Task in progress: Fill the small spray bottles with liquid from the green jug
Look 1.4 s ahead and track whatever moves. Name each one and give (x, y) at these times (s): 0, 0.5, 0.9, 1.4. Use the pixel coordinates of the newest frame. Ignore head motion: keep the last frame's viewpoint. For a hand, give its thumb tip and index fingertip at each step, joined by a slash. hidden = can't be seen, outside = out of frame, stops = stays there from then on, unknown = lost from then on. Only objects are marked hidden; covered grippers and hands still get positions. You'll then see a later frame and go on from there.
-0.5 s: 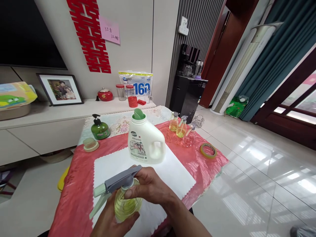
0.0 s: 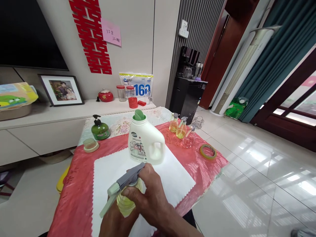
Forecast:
yellow spray bottle with grey trigger: (128, 196) (183, 161) (199, 149) (198, 149)
left hand: (141, 198)/(135, 183) (125, 200)/(121, 184) (122, 203)/(119, 188) (122, 204)/(119, 190)
right hand: (121, 190)/(125, 185) (187, 149)/(188, 147) (203, 137)/(204, 136) (200, 140)/(201, 138)

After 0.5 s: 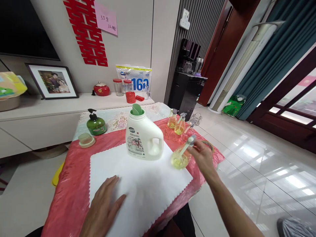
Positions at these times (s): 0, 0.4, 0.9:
yellow spray bottle with grey trigger: (181, 157) (197, 145) (195, 145)
right hand: (186, 145)/(186, 143) (202, 133)/(202, 132) (198, 136)/(199, 134)

